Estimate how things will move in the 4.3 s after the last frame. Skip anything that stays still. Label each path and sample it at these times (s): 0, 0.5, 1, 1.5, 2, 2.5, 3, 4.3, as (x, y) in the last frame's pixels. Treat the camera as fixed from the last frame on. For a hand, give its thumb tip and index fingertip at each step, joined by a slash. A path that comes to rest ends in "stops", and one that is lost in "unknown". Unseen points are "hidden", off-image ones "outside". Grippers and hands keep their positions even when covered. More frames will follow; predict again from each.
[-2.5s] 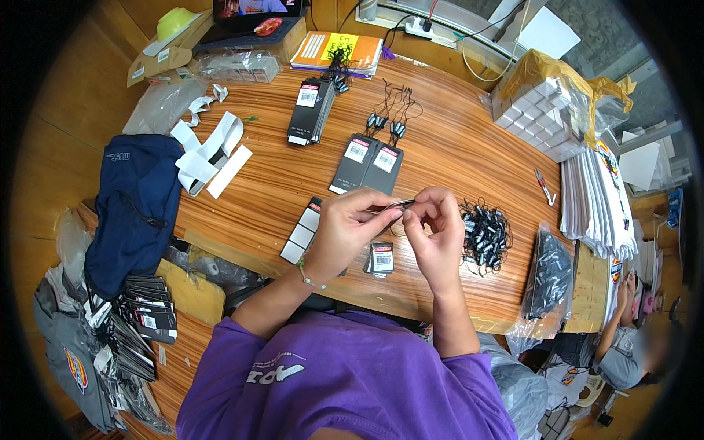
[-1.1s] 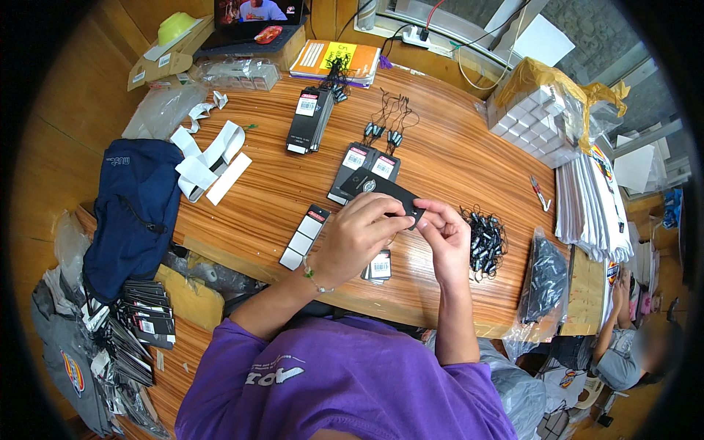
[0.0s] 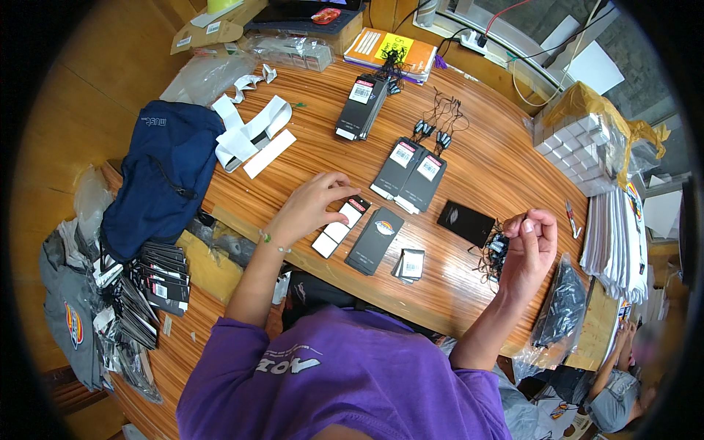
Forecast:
black hang tag with barcode label: (466, 223) (458, 234) (458, 242) (463, 249) (461, 256) (453, 237) hidden (472, 246)
long white size sticker strip: (340, 227) (426, 230) (476, 229) (464, 198) (465, 189) (463, 180) (457, 168) (465, 212)
black string with plastic seal: (497, 233) hidden hidden hidden hidden (478, 249) (478, 228) (490, 212)
left hand: (344, 219)/(356, 190) (427, 215)/(425, 203) (463, 229)/(465, 219) (467, 232)/(479, 225) (465, 235)/(475, 231) (462, 226)/(473, 221) (466, 216)/(477, 211) (464, 222)/(463, 210)
right hand: (528, 222)/(532, 211) (463, 226)/(474, 214) (476, 226)/(488, 217) (489, 226)/(489, 212) (484, 223)/(482, 224) (481, 213)/(480, 216) (482, 211)/(481, 211) (529, 205)/(524, 199)

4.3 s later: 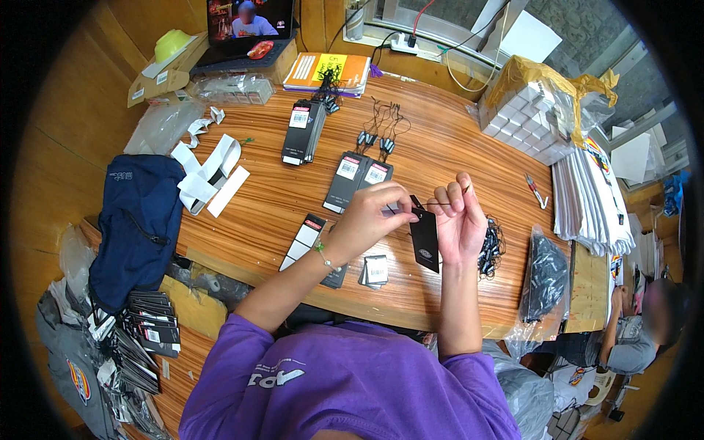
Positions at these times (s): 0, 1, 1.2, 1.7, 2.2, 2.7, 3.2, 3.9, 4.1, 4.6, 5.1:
black hang tag with barcode label: (425, 240) (411, 227) (411, 222) (401, 232) (389, 244) (403, 248) (404, 235) (371, 190) stops
black string with plastic seal: (436, 203) (418, 221) (419, 211) (416, 217) (417, 231) (418, 195) (437, 193) (398, 129) (392, 136) (388, 143) (386, 146)
left hand: (413, 219)/(410, 208) (416, 227)/(412, 215) (409, 209)/(405, 202) (407, 212)/(409, 208) (411, 222)/(415, 225) (413, 205)/(406, 174) (407, 229)/(418, 192) (375, 185)/(373, 161) (372, 187)/(369, 153) (341, 231)/(339, 199) (336, 257)/(343, 223)
right hand: (472, 187)/(467, 183) (490, 192)/(491, 181) (465, 200)/(468, 188) (428, 218)/(434, 207) (423, 230)/(430, 217) (436, 198)/(419, 219) (456, 170)/(437, 174) (423, 82)/(413, 90) (410, 90)/(401, 98) (406, 98)/(405, 100) (383, 273)/(385, 253)

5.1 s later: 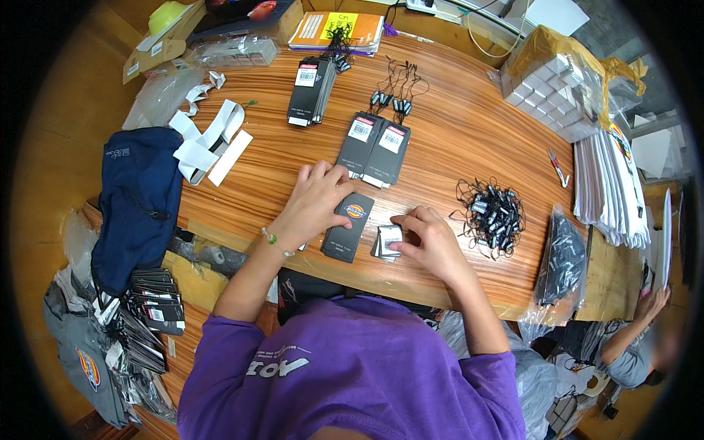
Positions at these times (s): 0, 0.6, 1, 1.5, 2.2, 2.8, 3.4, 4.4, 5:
black hang tag with logo: (348, 227) (348, 236) (378, 250) (377, 236) (425, 242) (418, 246) (422, 199) (419, 209) (431, 184)
small barcode tag: (389, 240) (394, 244) (382, 235) (376, 221) (431, 238) (424, 236) (425, 192) (424, 196) hidden
black string with plastic seal: hidden hidden hidden (506, 202) (456, 214) (447, 200) (445, 211) hidden (430, 219)
left hand: (347, 226)/(354, 190) (353, 227)/(353, 206) (371, 230)/(375, 211) (367, 217)/(373, 204) (430, 231)/(438, 224) (421, 223)/(430, 218) (415, 188)/(417, 173) (418, 194)/(422, 181) (420, 203)/(429, 189)
right hand: (397, 244)/(400, 223) (394, 241)/(397, 233) (412, 229)/(423, 222) (511, 198)/(510, 199) (491, 217)/(485, 207) (515, 199)/(513, 170) (460, 197)/(460, 194) (436, 195)/(442, 194) (438, 186)/(437, 188)

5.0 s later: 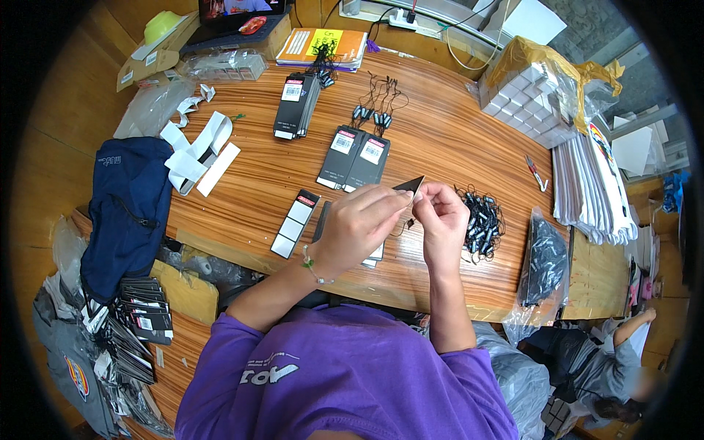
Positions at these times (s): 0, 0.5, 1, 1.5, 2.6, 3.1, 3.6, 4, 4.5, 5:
black hang tag with logo: (407, 188) (416, 198) hidden hidden (406, 219) (409, 224) (394, 224) (418, 224) (419, 216) (426, 222)
long white size sticker strip: (218, 169) (218, 169) (218, 169) (218, 174) (396, 195) (410, 196) (389, 199) hidden hidden hidden
black string with plastic seal: (409, 223) (415, 220) (421, 217) hidden hidden (410, 234) (427, 205) (424, 225) (439, 208) (427, 213)
left hand: (399, 208)/(407, 195) (398, 207)/(405, 197) (399, 222)/(409, 202) (243, 183)/(230, 169) (394, 202)/(406, 175) (399, 210)/(422, 191) (394, 209)/(411, 211) (402, 209)/(405, 205) (420, 257)/(400, 215) (420, 221)/(425, 207)
right hand: (415, 193)/(415, 194) (414, 203)/(415, 197) (511, 188)/(504, 182) (530, 203)/(533, 194) (428, 196)/(437, 184) (430, 193)/(437, 186) (449, 188)/(443, 191) (486, 177)/(479, 172) (498, 169)/(496, 164) (503, 168)/(500, 163)

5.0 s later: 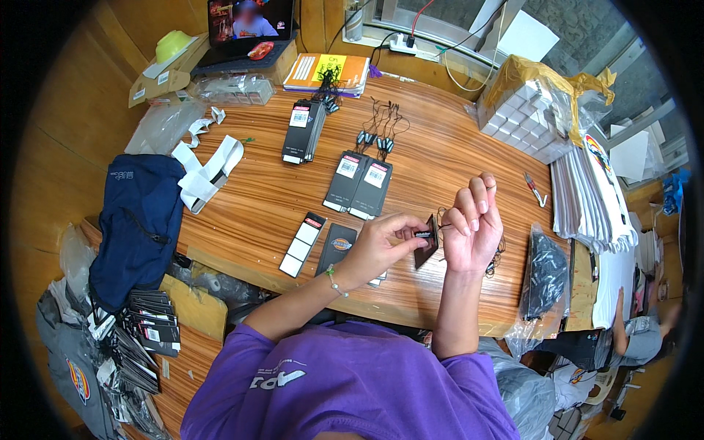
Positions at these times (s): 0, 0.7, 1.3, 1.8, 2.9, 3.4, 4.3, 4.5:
black hang tag with logo: (426, 242) (414, 245) (402, 239) (394, 243) (402, 220) (398, 233) (345, 183) (347, 180)
small barcode tag: hidden hidden hidden hidden (403, 213) (396, 221) (350, 167) (349, 166)
black string with plastic seal: (427, 233) (414, 218) (414, 218) (411, 229) (419, 179) (429, 179) (371, 131) (368, 135)
left hand: (421, 241)/(425, 227) (405, 217)/(409, 204) (404, 217)/(408, 205) (405, 224)/(409, 217) (396, 216)/(393, 189) (390, 218)/(393, 207) (343, 164)/(345, 148) (347, 177)/(339, 155)
right hand: (497, 187)/(494, 183) (425, 220)/(433, 212) (425, 219)/(437, 209) (415, 229)/(428, 216) (432, 190)/(410, 205) (436, 179)/(411, 183) (394, 82)/(387, 92) (386, 90)/(379, 101)

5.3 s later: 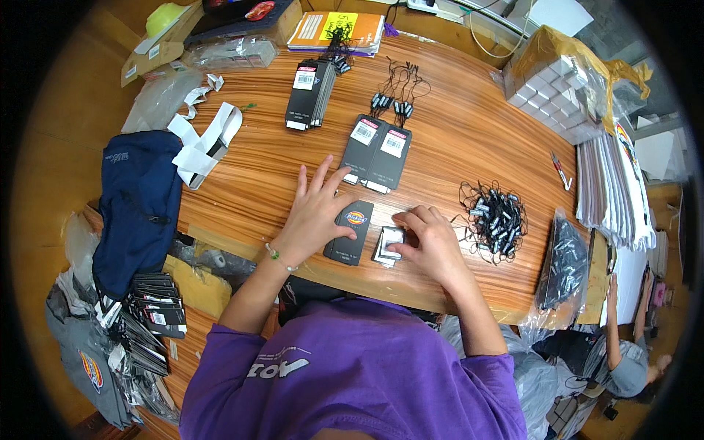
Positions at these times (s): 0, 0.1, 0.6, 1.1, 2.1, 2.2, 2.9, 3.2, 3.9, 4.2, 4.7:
black hang tag with logo: (349, 232) (349, 232) (348, 233) (343, 231) (394, 246) (398, 248) (421, 281) (403, 212) (406, 193) (407, 198) (417, 198)
small barcode tag: (392, 243) (393, 241) (394, 238) (395, 238) (400, 241) (404, 245) (431, 277) (410, 206) (407, 192) (408, 196) hidden
black string with plastic seal: hidden hidden hidden hidden (500, 212) (502, 215) (469, 242) (465, 208) (418, 220) (423, 201) (410, 225)
left hand: (351, 238)/(356, 200) (351, 238)/(356, 201) (354, 236)/(352, 201) (354, 224)/(358, 202) (390, 234)/(398, 227) (396, 237)/(405, 233) (437, 268)/(443, 261) (405, 201)/(412, 194) (397, 189)/(405, 173) (403, 192)/(409, 174) (409, 200)/(415, 181)
right hand: (397, 245)/(402, 222) (398, 245)/(402, 224) (398, 238)/(402, 221) (401, 232)/(402, 221) (502, 210)/(502, 207) (509, 210)/(509, 206) (537, 209)/(542, 204) (517, 208)/(520, 199) (422, 194)/(429, 190) stops

